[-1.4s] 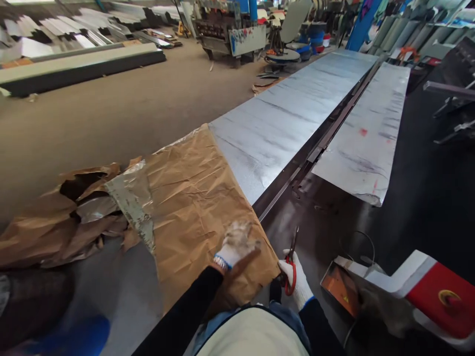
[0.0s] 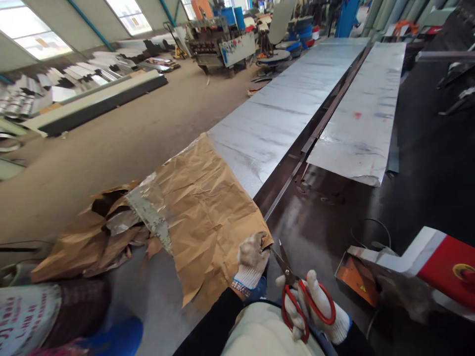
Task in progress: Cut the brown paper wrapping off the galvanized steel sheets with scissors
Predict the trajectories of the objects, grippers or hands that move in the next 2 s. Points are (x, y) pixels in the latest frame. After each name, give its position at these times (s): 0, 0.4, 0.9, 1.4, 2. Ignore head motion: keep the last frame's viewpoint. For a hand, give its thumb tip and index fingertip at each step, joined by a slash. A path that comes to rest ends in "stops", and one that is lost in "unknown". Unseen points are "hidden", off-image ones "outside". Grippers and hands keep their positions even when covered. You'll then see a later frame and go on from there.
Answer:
red-handled scissors: (295, 287) (291, 281) (279, 276) (276, 279) (270, 281)
left hand: (264, 249)/(265, 236) (264, 250)/(267, 244) (267, 260)/(264, 259) (264, 263)/(261, 267) (254, 267)/(255, 272)
right hand: (312, 271)/(280, 286) (305, 263)/(276, 276) (292, 254)/(268, 276) (288, 261)/(269, 294) (278, 259)/(262, 290)

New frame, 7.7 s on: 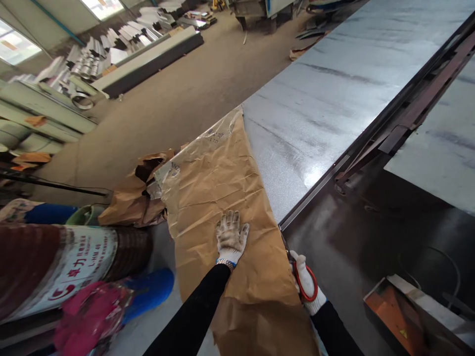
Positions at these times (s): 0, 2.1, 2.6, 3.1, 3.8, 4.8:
red-handled scissors: (298, 272) hidden (269, 212) (269, 210) (269, 208) (261, 196)
brown paper wrapping sheet: (226, 222) (210, 206) (210, 206) (211, 209) (209, 204) (209, 204)

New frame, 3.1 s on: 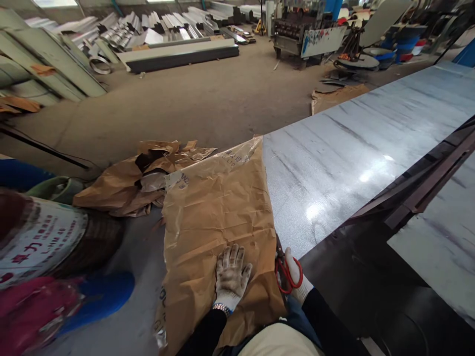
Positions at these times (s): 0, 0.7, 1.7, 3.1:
red-handled scissors: (284, 263) (283, 260) (277, 243) (271, 206)
brown paper wrapping sheet: (219, 237) (218, 232) (217, 230) (213, 219)
right hand: (287, 249)/(268, 261) (287, 255)/(276, 262) (281, 233)/(271, 246) (273, 195)/(264, 204)

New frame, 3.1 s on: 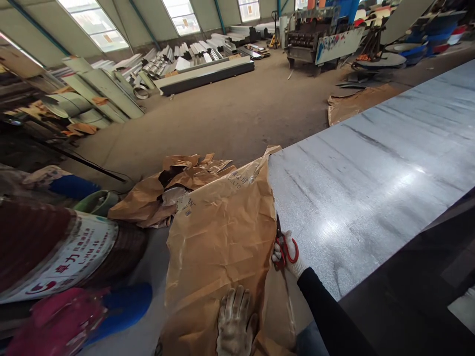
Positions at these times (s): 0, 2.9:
red-handled scissors: (284, 243) (287, 213)
brown paper wrapping sheet: (221, 252) (227, 220)
left hand: (245, 314)/(248, 292) (250, 219)/(249, 220)
right hand: (286, 231)/(276, 238) (292, 203)/(277, 213)

